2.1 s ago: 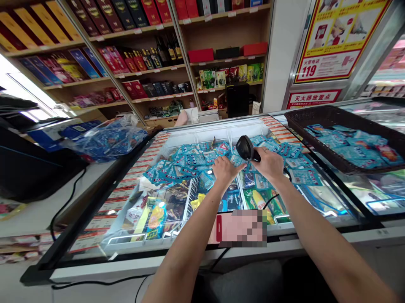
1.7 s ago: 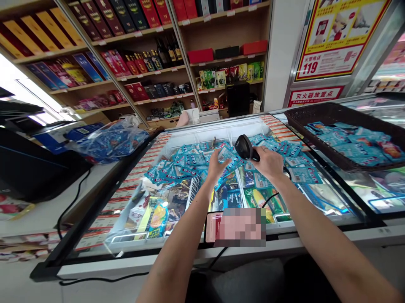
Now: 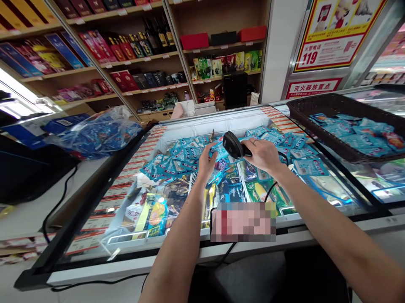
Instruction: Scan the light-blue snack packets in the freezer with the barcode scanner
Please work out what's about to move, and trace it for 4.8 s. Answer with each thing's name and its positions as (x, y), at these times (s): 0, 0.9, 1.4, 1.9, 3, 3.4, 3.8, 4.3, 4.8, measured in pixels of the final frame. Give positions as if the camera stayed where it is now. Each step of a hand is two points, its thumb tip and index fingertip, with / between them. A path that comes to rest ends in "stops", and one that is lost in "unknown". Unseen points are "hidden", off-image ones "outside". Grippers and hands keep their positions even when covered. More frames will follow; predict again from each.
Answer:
black handheld barcode scanner: (235, 146) (235, 154) (238, 150) (250, 142) (249, 144) (247, 145) (244, 147) (239, 153) (238, 154)
light-blue snack packet: (219, 150) (217, 149) (216, 148) (211, 147) (214, 148) hidden hidden hidden hidden
light-blue snack packet: hidden hidden hidden (236, 156) (237, 164) (223, 153) (215, 146) stops
left hand: (218, 153)/(217, 145) (217, 152)/(216, 146) (213, 152)/(212, 142) (220, 156)/(221, 155) (237, 167)/(236, 156) (224, 156)/(218, 145) (214, 150)/(207, 145) (214, 151)/(208, 149) (215, 152)/(209, 148)
right hand: (245, 153)/(243, 144) (244, 160)/(244, 152) (248, 157)/(248, 150) (254, 150)/(259, 144) (254, 151)/(257, 145) (253, 153)/(256, 147) (252, 155)/(252, 147) (250, 159)/(247, 152) (247, 160)/(246, 153)

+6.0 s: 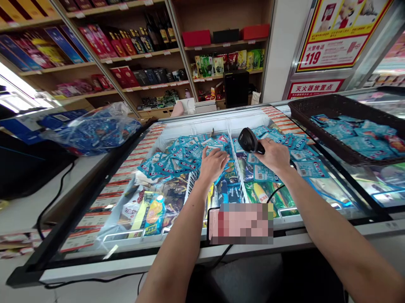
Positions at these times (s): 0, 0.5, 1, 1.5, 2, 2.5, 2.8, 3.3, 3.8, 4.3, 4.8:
black handheld barcode scanner: (250, 142) (255, 139) (253, 140) (251, 141) (251, 140) (244, 147) (242, 149) (244, 147) (239, 154) (237, 157) (248, 144)
light-blue snack packet: hidden hidden hidden (229, 150) (231, 147) (223, 143) (223, 142) (222, 139) (218, 137) (219, 138) (217, 143)
left hand: (228, 159)/(231, 157) (231, 158)/(233, 146) (234, 157)/(232, 155) (235, 156)/(226, 152) (233, 155)/(224, 147) (221, 150)/(216, 143) (221, 150)/(216, 143) (219, 146)/(216, 144) (211, 144)/(210, 145) (213, 144)/(212, 145) (210, 148)/(207, 141)
right hand: (255, 150)/(259, 144) (260, 148)/(264, 142) (259, 149)/(261, 143) (257, 150)/(260, 144) (256, 149)/(260, 143) (251, 155)/(252, 148) (250, 155)/(251, 148) (251, 155)/(251, 147) (248, 160)/(247, 152) (247, 162)/(246, 155) (254, 152)/(256, 146)

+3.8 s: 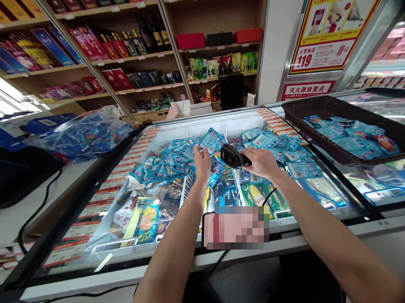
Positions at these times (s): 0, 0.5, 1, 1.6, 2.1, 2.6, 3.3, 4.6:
black handheld barcode scanner: (234, 157) (232, 160) (242, 147) (250, 140) (247, 143) (248, 142) (237, 154) (242, 147)
light-blue snack packet: (213, 141) (214, 141) (211, 147) (211, 151) hidden hidden hidden hidden
light-blue snack packet: hidden hidden (239, 158) (239, 158) (236, 158) (228, 153) (215, 142) (212, 141)
left hand: (206, 147)/(205, 149) (208, 147)/(206, 149) (204, 152)/(201, 144) (236, 162)/(235, 161) (229, 158)/(228, 155) (227, 155)/(221, 149) (211, 148)/(206, 148) (207, 148)/(202, 144)
right hand: (243, 163)/(242, 155) (241, 165)/(240, 158) (248, 155)/(250, 148) (255, 151)/(258, 144) (253, 152)/(256, 145) (253, 151)/(256, 145) (246, 160)/(244, 154) (250, 155)/(251, 147)

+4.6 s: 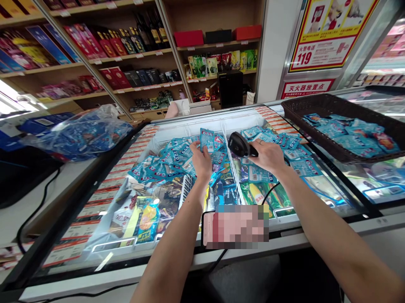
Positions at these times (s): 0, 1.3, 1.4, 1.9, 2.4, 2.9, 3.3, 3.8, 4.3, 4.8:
black handheld barcode scanner: (241, 146) (249, 138) (249, 139) (247, 141) (241, 147) (236, 157) (236, 158) (236, 158) (245, 145) (255, 138)
light-blue snack packet: (211, 140) (204, 155) (204, 155) (204, 155) hidden hidden hidden hidden hidden hidden
light-blue snack packet: hidden (242, 158) (241, 158) (234, 156) (220, 141) (214, 142) (214, 143) (214, 143) (211, 150) (210, 148)
left hand: (206, 147)/(201, 143) (236, 162)/(233, 162) (236, 163)/(232, 158) (234, 162)/(227, 151) (214, 147)/(212, 148) (209, 146)/(206, 148) (209, 146)/(206, 148) (209, 147)/(206, 149) (207, 149)/(202, 143) (228, 158)/(227, 157)
right hand: (249, 154)/(250, 146) (255, 149)/(258, 141) (254, 149)/(257, 141) (254, 150)/(256, 142) (250, 156)/(249, 147) (246, 163)/(244, 155) (246, 162)/(243, 155) (246, 163)/(244, 155) (252, 154)/(254, 146) (260, 147)/(265, 142)

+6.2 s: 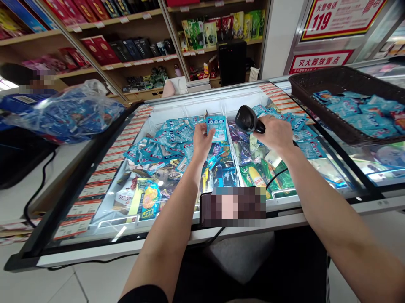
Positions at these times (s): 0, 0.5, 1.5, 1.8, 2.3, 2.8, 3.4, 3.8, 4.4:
black handheld barcode scanner: (249, 120) (239, 133) (235, 137) (235, 137) (236, 136) (240, 133) (257, 133) (271, 123) (265, 127)
light-blue snack packet: (216, 129) (209, 124) (209, 124) (209, 124) (209, 124) (210, 125) hidden hidden hidden
left hand: (215, 128)/(209, 127) (205, 124)/(201, 124) (207, 125)/(202, 131) (207, 125)/(202, 131) (208, 125)/(204, 128) (211, 134)/(204, 117) (211, 140)/(216, 135) (209, 134)/(211, 130) (197, 137)/(200, 133)
right hand: (255, 130)/(259, 123) (249, 140)/(248, 133) (246, 143)/(244, 135) (246, 144)/(244, 135) (247, 142)/(246, 134) (250, 139)/(249, 131) (265, 142)/(266, 134) (277, 134)/(281, 128) (272, 137)/(275, 131)

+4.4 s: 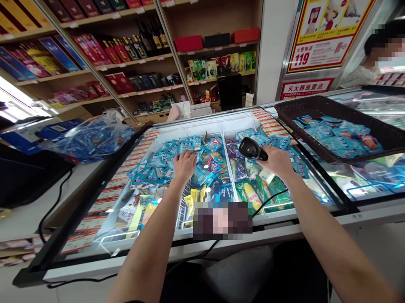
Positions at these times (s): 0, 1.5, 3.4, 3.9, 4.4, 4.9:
black handheld barcode scanner: (252, 150) (287, 130) (227, 159) (225, 158) (225, 158) (228, 155)
light-blue snack packet: hidden (246, 166) (207, 150) stops
left hand: (196, 159)/(200, 155) (253, 149)/(250, 139) (205, 151)/(201, 150) unknown
right hand: (258, 158)/(261, 153) (283, 138)/(285, 142) (234, 167)/(235, 158) (232, 164)/(233, 157) (232, 164)/(234, 158) (235, 161)/(236, 154)

